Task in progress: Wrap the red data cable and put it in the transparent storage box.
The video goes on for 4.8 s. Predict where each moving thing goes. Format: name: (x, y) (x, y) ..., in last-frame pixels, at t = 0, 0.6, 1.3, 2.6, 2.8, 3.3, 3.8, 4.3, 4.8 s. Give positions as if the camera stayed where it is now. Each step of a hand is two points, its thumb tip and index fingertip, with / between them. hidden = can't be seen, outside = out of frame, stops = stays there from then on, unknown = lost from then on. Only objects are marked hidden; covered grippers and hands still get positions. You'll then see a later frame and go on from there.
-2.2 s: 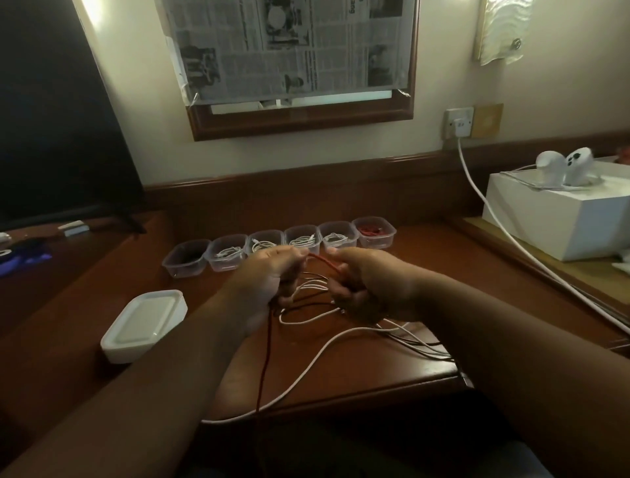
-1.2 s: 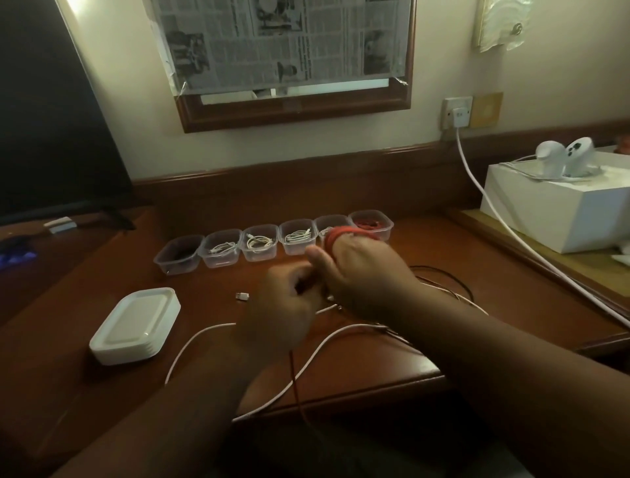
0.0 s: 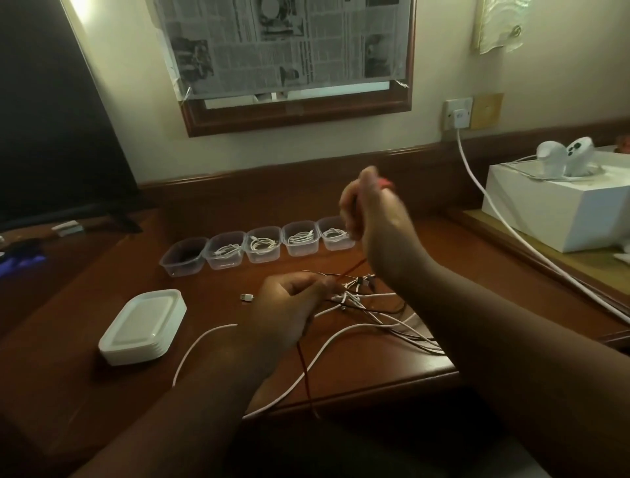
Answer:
red data cable: (380, 189) (346, 241) (333, 281) (340, 236) (324, 291) (364, 214) (364, 222) (333, 270) (390, 202)
left hand: (334, 273)/(343, 289) (319, 249)/(327, 265) (328, 271)/(316, 265) (337, 287)/(338, 280) (326, 269)/(306, 261) (350, 290)/(354, 301) (336, 253)/(338, 272) (329, 247)/(310, 255) (344, 276)/(349, 279)
right hand: (371, 160)/(341, 217) (371, 177)/(341, 245) (314, 228)/(321, 296) (311, 222)/(306, 274) (308, 229)/(313, 305) (355, 185)/(333, 244) (395, 161)/(350, 226) (322, 213)/(328, 289) (367, 188)/(350, 238)

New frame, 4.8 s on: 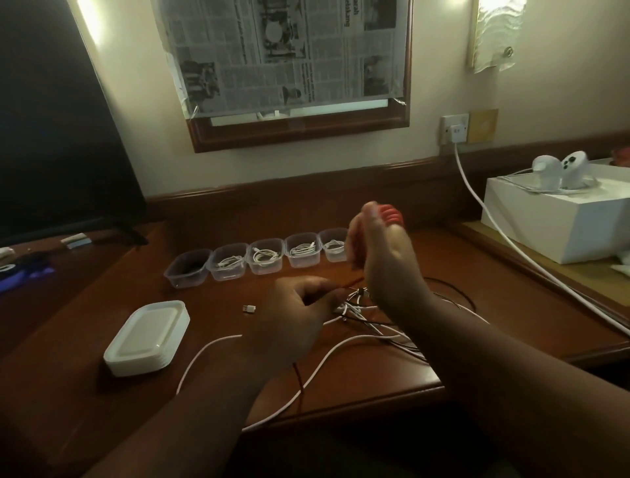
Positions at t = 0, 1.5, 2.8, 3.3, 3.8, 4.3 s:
red data cable: (388, 217) (364, 228) (366, 273) (355, 270) (308, 261) (302, 281)
left hand: (344, 288)/(349, 291) (346, 307)/(355, 309) (325, 265)/(321, 289) (330, 268)/(354, 288) (304, 238)/(313, 239) (295, 255)/(308, 252)
right hand: (365, 204)/(349, 251) (343, 224)/(334, 259) (346, 238)/(356, 276) (332, 275)/(356, 301) (306, 242)/(302, 254) (301, 253)/(298, 266)

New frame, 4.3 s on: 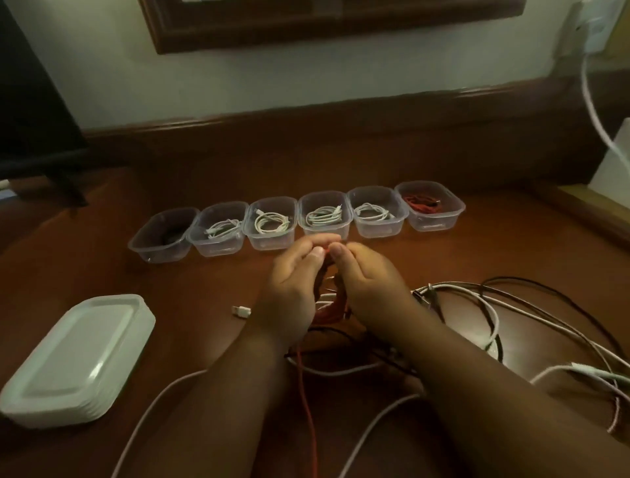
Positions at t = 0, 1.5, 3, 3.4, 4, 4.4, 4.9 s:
red data cable: (329, 291) (327, 274) (368, 244) (374, 233) (370, 234) (359, 238) (344, 245)
left hand: (318, 246)/(341, 238) (348, 304)/(339, 246) (308, 241)/(309, 243) unknown
right hand: (328, 241)/(321, 263) (335, 246)/(341, 261) (384, 209)/(377, 235) (390, 212)/(389, 216) (401, 199)/(383, 224) (386, 214)/(349, 230) (383, 224)/(356, 250)

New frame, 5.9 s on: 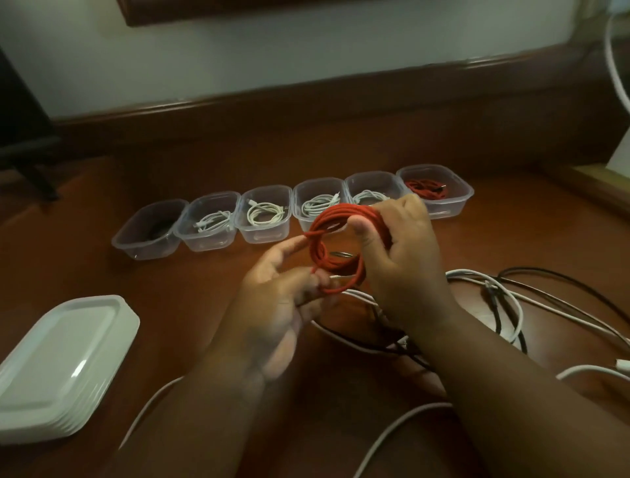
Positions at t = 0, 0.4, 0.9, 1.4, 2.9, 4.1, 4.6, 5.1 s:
red data cable: (344, 239) (351, 229) (359, 213) (348, 205) (320, 219) (310, 228) (317, 233) (333, 225)
left hand: (323, 275)/(323, 235) (323, 269)/(325, 269) (363, 280)/(387, 286) (312, 248)/(332, 246) (322, 251)/(297, 221) (321, 256)/(294, 221) (318, 263)/(286, 234) (306, 255)/(301, 238)
right hand: (354, 212)/(357, 223) (382, 193)/(365, 216) (394, 185)/(374, 198) (382, 200)/(360, 222) (318, 250)/(297, 247) (321, 251)/(318, 240) (331, 242)/(329, 225) (345, 229)/(341, 220)

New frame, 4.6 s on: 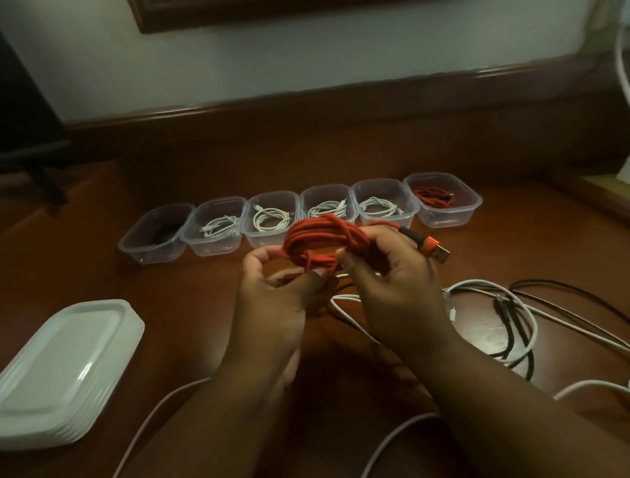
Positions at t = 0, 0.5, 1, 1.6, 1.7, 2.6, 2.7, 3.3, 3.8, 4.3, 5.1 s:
red data cable: (326, 241) (342, 234) (355, 221) (347, 222) (346, 224) (328, 253) (320, 255) (306, 259) (306, 260) (310, 257) (312, 243)
left hand: (327, 272)/(295, 241) (315, 264)/(309, 246) (315, 258)/(329, 261) (313, 256)/(326, 255) (314, 261)/(331, 252) (294, 246)/(337, 241) (284, 244)/(331, 244) (337, 268)/(328, 253) (312, 308)/(318, 278) (299, 312)/(312, 272) (304, 237)/(322, 254)
right hand: (340, 251)/(339, 234) (354, 238)/(350, 229) (368, 224)/(360, 235) (347, 238)/(329, 240) (342, 243)/(329, 242) (343, 248)/(325, 258) (339, 253)/(319, 258) (326, 267)/(333, 253) (327, 267)/(328, 237) (331, 258)/(325, 256) (326, 250)/(326, 270)

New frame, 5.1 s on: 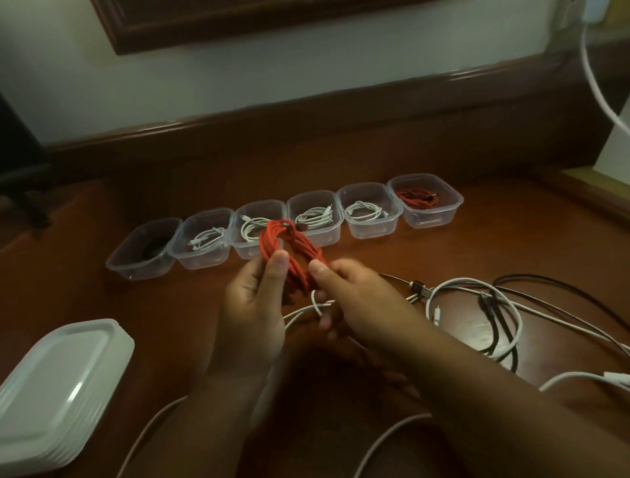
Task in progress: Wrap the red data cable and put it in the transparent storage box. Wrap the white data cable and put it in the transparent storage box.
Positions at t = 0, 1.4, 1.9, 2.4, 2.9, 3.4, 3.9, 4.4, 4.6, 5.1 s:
red data cable: (292, 252) (316, 306) (319, 309) (328, 294) (318, 303) (327, 310) (322, 317) (291, 296) (272, 271) (186, 231)
left hand: (282, 248)/(302, 263) (285, 265)/(291, 246) (305, 279)/(312, 269) (295, 276)/(283, 255) (292, 271)/(305, 258) (306, 272)/(315, 267) (292, 264)/(308, 265) (275, 245)/(277, 233) (272, 256)/(262, 208) (172, 215)/(175, 207)
right hand: (307, 258)/(310, 278) (304, 273)/(299, 252) (307, 273)/(308, 269) (326, 256)/(323, 257) (315, 261)/(315, 263) (321, 257)/(325, 268) (321, 259)/(308, 268) (285, 237)/(279, 259) (273, 223)/(265, 249) (246, 328)/(264, 308)

